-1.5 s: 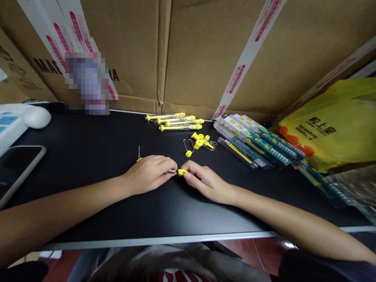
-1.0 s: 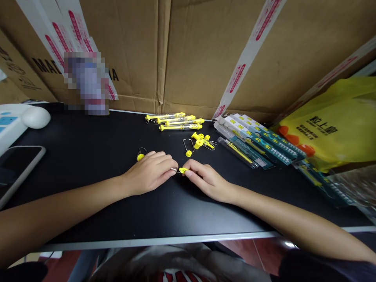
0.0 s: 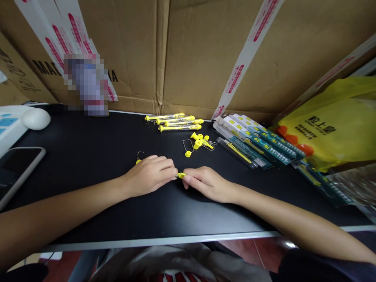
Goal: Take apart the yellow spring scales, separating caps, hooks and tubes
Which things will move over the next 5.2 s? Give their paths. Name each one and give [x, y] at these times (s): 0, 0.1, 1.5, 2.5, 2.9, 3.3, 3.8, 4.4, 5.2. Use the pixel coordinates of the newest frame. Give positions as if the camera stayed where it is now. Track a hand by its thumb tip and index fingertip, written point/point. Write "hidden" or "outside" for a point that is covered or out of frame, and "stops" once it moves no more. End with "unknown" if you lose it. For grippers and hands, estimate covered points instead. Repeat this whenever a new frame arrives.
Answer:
yellow spring scale tube: [161, 170] [161, 170] [160, 168] [160, 168] [161, 168] [160, 165] [168, 171] [178, 163] [160, 168]
flat yellow hanging tab: [182, 175] [182, 175] [181, 173] [203, 152] stops
metal wire hook: [140, 154] [140, 153] [138, 153] [138, 154] [138, 153] [133, 153] [138, 160] [154, 144] [179, 177]
yellow end cap with stem: [139, 162] [139, 161] [137, 161] hidden hidden [140, 159] [149, 153] [161, 145] [173, 167]
left hand: [175, 177]/[174, 177] [174, 176]/[173, 176] [174, 174]/[174, 176] [172, 171]/[173, 166] [171, 171]/[173, 167] [162, 170]/[174, 160] [173, 174]/[179, 169] [169, 156]/[173, 162] [164, 167]/[166, 173]
right hand: [184, 179]/[187, 190] [185, 175]/[190, 191] [183, 171]/[182, 180] [200, 151]/[202, 153] [201, 153]/[204, 155] [190, 167]/[193, 163] [179, 179]/[182, 175] [186, 179]/[185, 178] [184, 175]/[181, 157]

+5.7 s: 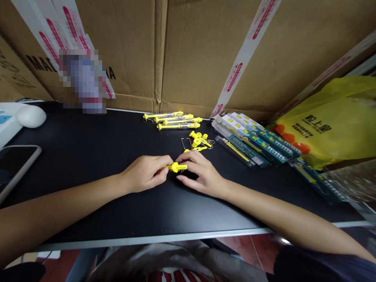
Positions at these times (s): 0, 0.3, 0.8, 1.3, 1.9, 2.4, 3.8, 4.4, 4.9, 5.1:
yellow spring scale tube: [161, 168] [157, 161] [151, 165] [152, 167] [153, 170] stops
metal wire hook: [183, 172] [184, 164] [181, 167] [179, 166] [176, 174] [177, 180] [178, 183] [178, 184] [179, 181] [179, 179]
yellow end cap with stem: [176, 167] [171, 158] [166, 162] [171, 164] [171, 168] [174, 172] [175, 175] [175, 175] [175, 173] [175, 171]
left hand: [167, 169]/[170, 172] [166, 164]/[169, 158] [168, 164]/[170, 164] [168, 171]/[175, 165] [175, 182]/[173, 171] [176, 187]/[175, 172] [180, 191]/[167, 177] [180, 194]/[171, 179] [182, 190]/[171, 178] [181, 186]/[167, 175]
right hand: [179, 178]/[178, 172] [185, 170]/[187, 175] [182, 179]/[183, 181] [179, 181]/[174, 178] [183, 170]/[180, 167] [183, 166]/[185, 172] [179, 171]/[186, 177] [178, 171]/[185, 184] [178, 165]/[186, 179] [177, 163]/[185, 176]

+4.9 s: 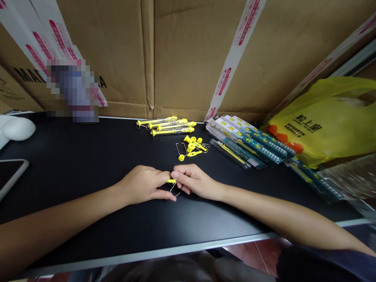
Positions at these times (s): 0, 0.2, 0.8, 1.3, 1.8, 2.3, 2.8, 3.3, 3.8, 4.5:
right hand: [172, 174]/[181, 188] [171, 171]/[180, 184] [169, 172]/[178, 182] [170, 170]/[180, 181] stops

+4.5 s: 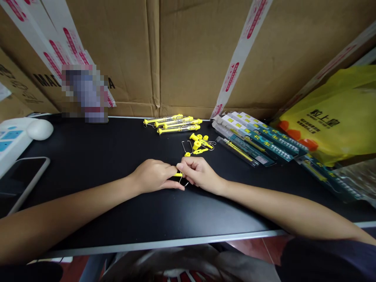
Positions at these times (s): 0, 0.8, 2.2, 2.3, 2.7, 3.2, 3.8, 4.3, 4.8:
yellow spring scale tube: [156, 175] [155, 171] [156, 168] [156, 169] [174, 143] [163, 154] [162, 147] [177, 161] [180, 151]
metal wire hook: [183, 182] [189, 144] stops
yellow end cap with stem: [177, 175] [179, 166] [169, 176] [169, 173] [187, 155] [173, 167] [168, 163] [162, 166] [165, 148]
left hand: [185, 189]/[172, 177] [174, 168]/[173, 170] [172, 174]/[184, 156] [174, 175]/[185, 155] [165, 149]/[164, 158] [165, 146]/[168, 151] [171, 152]/[170, 161] [175, 162]/[171, 169] [167, 151]/[168, 146]
right hand: [177, 164]/[188, 175] [191, 142]/[194, 146] [174, 183]/[180, 182] [176, 175]/[184, 179] [190, 152]/[193, 160] [174, 174]/[177, 173] [174, 172]/[172, 172] [180, 163]/[184, 160] [183, 156]/[189, 155]

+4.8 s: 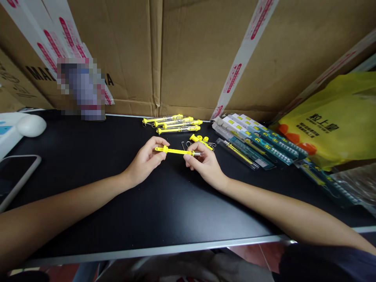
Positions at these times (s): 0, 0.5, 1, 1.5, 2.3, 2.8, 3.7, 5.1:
yellow spring scale tube: [182, 152] [187, 151] [204, 153] [201, 161] [185, 167] [221, 158] [236, 158] [236, 158]
yellow end cap with stem: [164, 149] [170, 156] [170, 153] [170, 152] [167, 151] [168, 152] [175, 160] [199, 155]
left hand: [166, 152]/[168, 147] [174, 161]/[172, 153] [173, 159]/[174, 150] [171, 154]/[177, 152] [168, 150]/[168, 149] [168, 152]/[171, 151] [175, 164]/[178, 149] [172, 158]/[177, 154]
right hand: [183, 157]/[190, 157] [194, 147]/[196, 151] [211, 136]/[206, 146] [191, 149]/[197, 153] [183, 171]/[184, 164] [218, 158]/[224, 158] [186, 169]/[181, 158] [178, 182]/[185, 183]

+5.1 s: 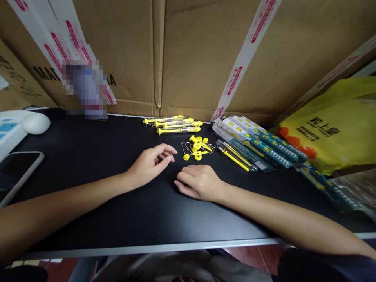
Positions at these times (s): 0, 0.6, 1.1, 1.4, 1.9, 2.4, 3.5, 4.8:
yellow spring scale with caps and hook: [179, 130] [179, 130] [170, 127] [166, 143] [159, 158] [158, 163] stops
left hand: [171, 158]/[176, 154] [188, 133]/[189, 127] [176, 131]/[182, 121] [177, 149]/[182, 141] [175, 164]/[176, 155] [175, 168]/[181, 157] [176, 172]/[183, 161] [174, 171]/[183, 160]
right hand: [176, 182]/[183, 183] [178, 182]/[183, 183] [149, 179]/[148, 182] unknown

